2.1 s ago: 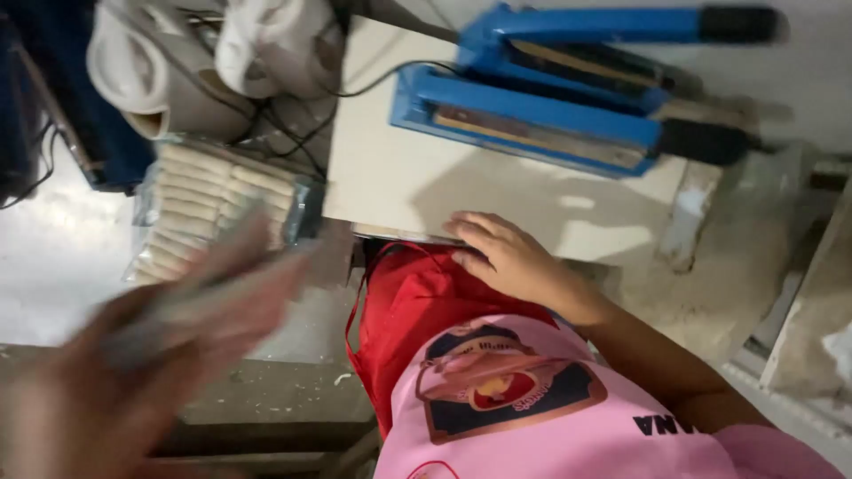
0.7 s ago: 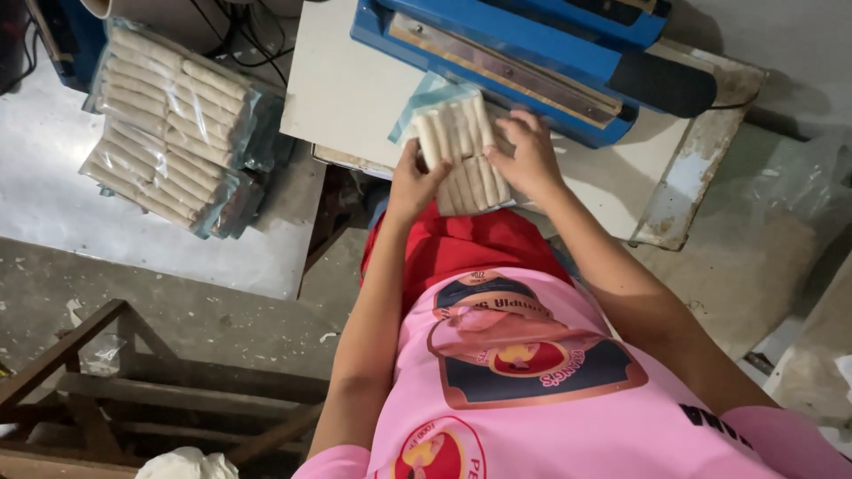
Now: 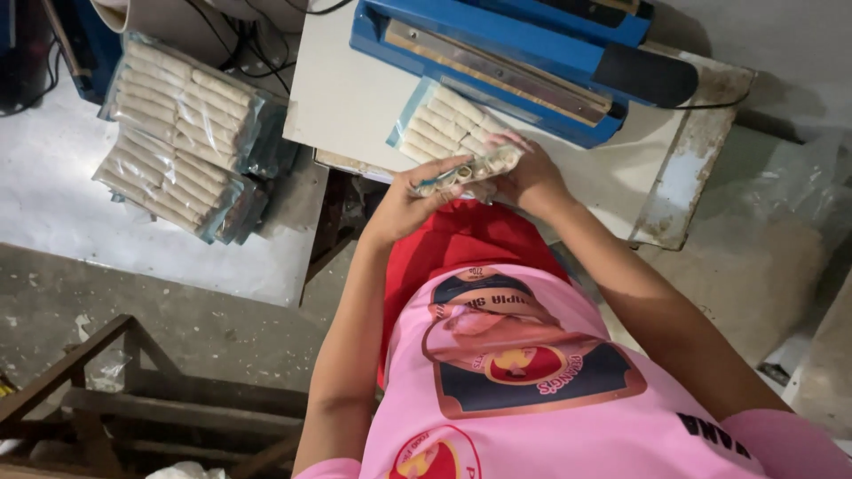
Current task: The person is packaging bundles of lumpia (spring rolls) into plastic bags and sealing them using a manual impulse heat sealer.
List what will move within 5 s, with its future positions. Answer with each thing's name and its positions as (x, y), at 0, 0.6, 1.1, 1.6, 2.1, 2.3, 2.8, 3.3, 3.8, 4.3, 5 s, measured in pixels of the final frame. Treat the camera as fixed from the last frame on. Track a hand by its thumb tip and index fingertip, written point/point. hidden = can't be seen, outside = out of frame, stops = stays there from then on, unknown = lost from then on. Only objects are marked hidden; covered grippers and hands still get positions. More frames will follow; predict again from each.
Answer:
clear plastic bag of lumpia: (466, 174) (541, 173) (538, 176) (541, 204) (565, 196) (551, 184) (524, 150) stops
blue heat sealer lever with black grip: (532, 40) (532, 40) (532, 40) (532, 40) (532, 40) (532, 40) (532, 40) (480, 80) (478, 83) (477, 82) (479, 76)
left hand: (465, 190)/(469, 158) (539, 183)/(554, 169) (545, 182)/(548, 178) (527, 203)/(535, 195) (546, 172)/(558, 172) (547, 184)/(550, 163) (528, 134)/(523, 135) stops
right hand: (493, 176)/(488, 145) (557, 201)/(567, 153) (535, 182)/(548, 171) (552, 223)/(566, 205) (599, 200)/(603, 192) (615, 157)/(617, 175) (720, 49)/(680, 59) (562, 33)/(568, 91) stops

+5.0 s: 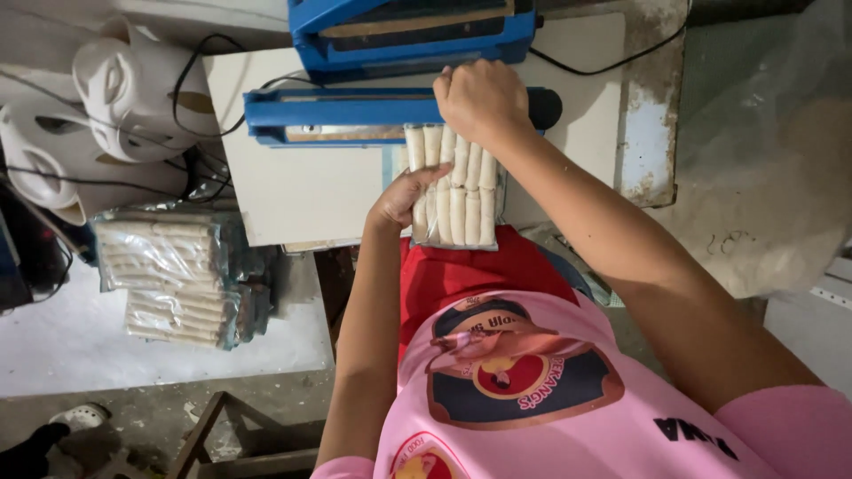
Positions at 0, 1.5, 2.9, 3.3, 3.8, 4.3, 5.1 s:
clear plastic bag of lumpia: (453, 184) (453, 189) (452, 186) (485, 184) (578, 171) (567, 179) (567, 179)
clear plastic bag of lumpia: (395, 162) (395, 162) (395, 162) (395, 162) (395, 162) (410, 210) (422, 234)
left hand: (449, 166)/(452, 162) (451, 169)/(460, 161) (451, 166)/(467, 164) (485, 150)/(495, 153) (405, 211)/(398, 220) (408, 223)/(403, 230) (424, 233)/(419, 210)
right hand: (444, 70)/(470, 116) (432, 59)/(469, 105) (495, 84)/(464, 75) (519, 200)/(524, 176) (584, 173)/(626, 148) (436, 209)/(430, 177) (455, 229)/(442, 182)

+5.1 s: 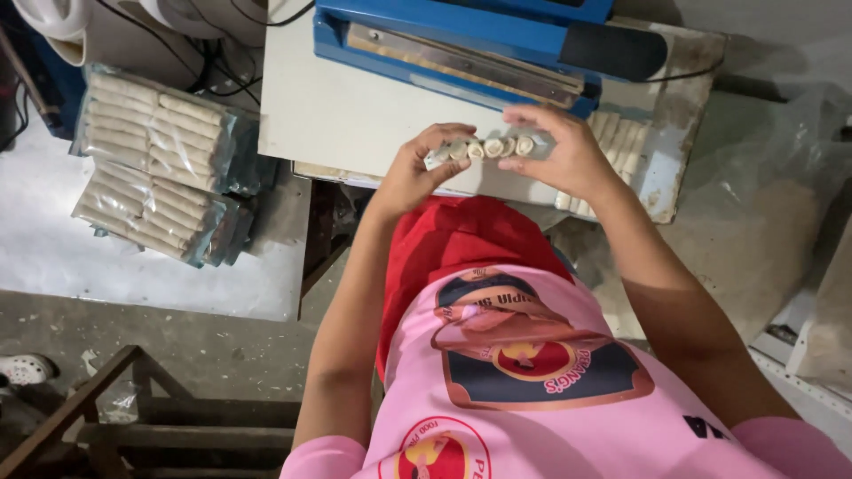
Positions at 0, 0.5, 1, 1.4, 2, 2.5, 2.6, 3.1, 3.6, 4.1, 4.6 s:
clear plastic bag of lumpia: (487, 149) (479, 161) (504, 142) (526, 138) (510, 122) (504, 114) (506, 114) (507, 110) (507, 117) (507, 128) (519, 126)
blue heat sealer lever with black grip: (495, 25) (495, 25) (495, 25) (495, 25) (482, 34) (469, 39) (469, 40) (467, 42) (472, 46) (491, 28) (503, 27)
left hand: (472, 164)/(475, 139) (473, 153)/(481, 143) (482, 147)/(486, 134) (516, 152)/(515, 134) (502, 122)/(505, 125) (501, 118)/(500, 127) (502, 117)/(501, 127) (501, 119)/(504, 129) (502, 116)/(504, 127) (502, 118)/(500, 124) (516, 115)/(522, 122)
right hand: (500, 171)/(504, 118) (482, 162)/(492, 158) (508, 156)/(519, 139) (560, 119)/(566, 122) (606, 9)/(596, 45) (539, 10)/(553, 67) (539, 10)/(551, 67) (541, 15)/(552, 68) (542, 14)/(555, 68) outside/(560, 4) (707, 81)/(670, 77)

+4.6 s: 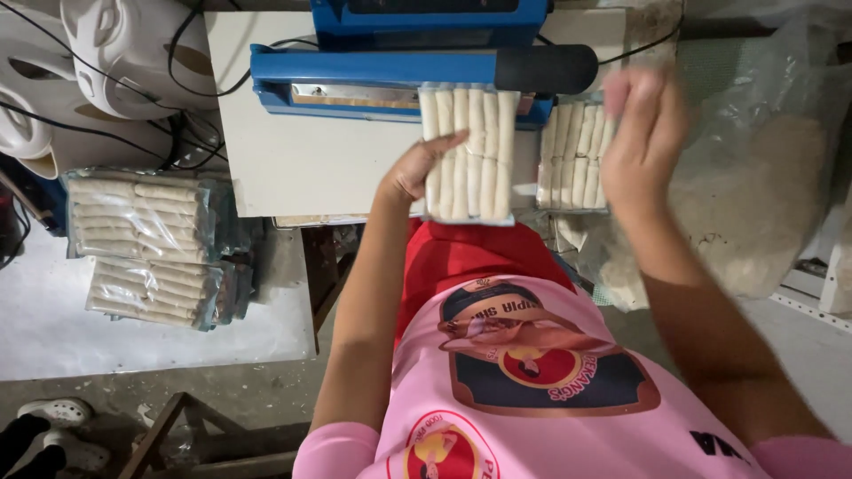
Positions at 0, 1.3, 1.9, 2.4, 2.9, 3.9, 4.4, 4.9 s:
clear plastic bag of lumpia: (469, 153) (576, 159) stops
clear plastic bag of lumpia: (153, 291) (150, 291) (184, 322) (463, 179) (465, 193) (469, 176) (466, 165) (460, 155)
left hand: (466, 138)/(479, 137) (190, 292)/(174, 332) (160, 333)/(162, 307) (446, 217)/(447, 146) (448, 194)/(459, 185) (436, 165)/(455, 159) (466, 161)/(471, 151) (456, 138)/(466, 139)

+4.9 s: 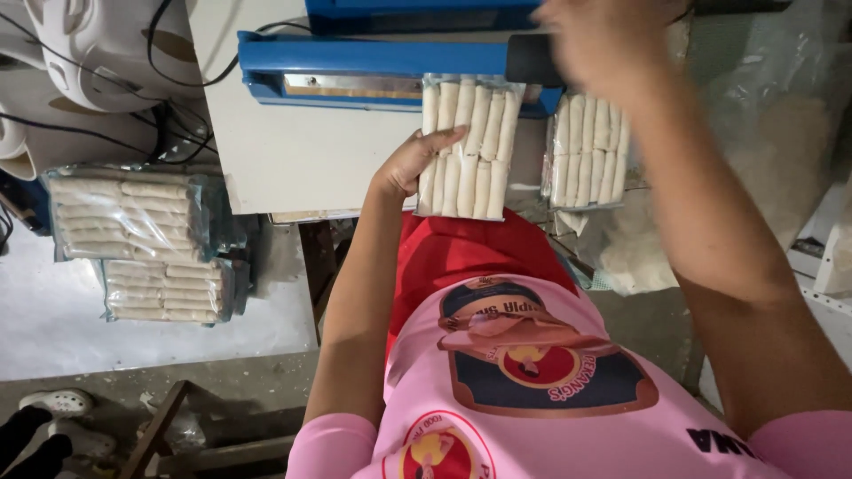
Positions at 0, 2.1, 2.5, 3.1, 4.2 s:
clear plastic bag of lumpia: (467, 148) (468, 147) (470, 144) (574, 166) (598, 150)
left hand: (463, 130)/(471, 129) (460, 126)/(466, 125) (464, 127)/(464, 129) (495, 178)/(490, 153) (203, 304)/(194, 323)
right hand: (555, 4)/(551, 50) (506, 28)/(512, 50) unknown

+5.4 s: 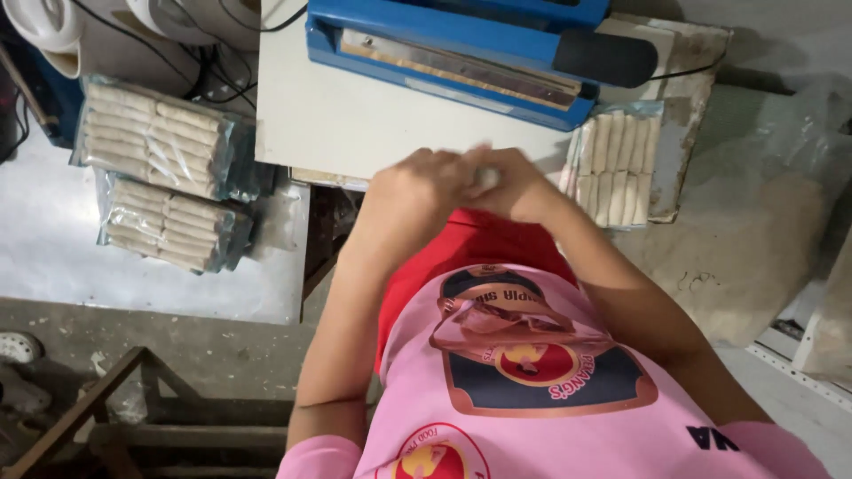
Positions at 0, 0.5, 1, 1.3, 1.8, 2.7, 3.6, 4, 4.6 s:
clear plastic bag of lumpia: (479, 178) (505, 167) (503, 159) (509, 158) (504, 162) (496, 127) stops
blue heat sealer lever with black grip: (485, 35) (485, 35) (485, 35) (485, 35) (485, 35) (485, 35) (463, 43) (464, 42) (474, 36)
left hand: (461, 197)/(469, 179) (485, 183)/(491, 159) (486, 159)/(492, 150) (484, 153)/(491, 147) (508, 160)/(505, 154) (498, 112)/(479, 121) stops
right hand: (456, 205)/(458, 188) (505, 183)/(510, 155) (508, 166)/(516, 142) (518, 166)/(523, 152) (556, 121)/(555, 117) (661, 0)/(648, 16) (532, 19)/(547, 73) (533, 20)/(544, 72) (541, 5)/(543, 53)

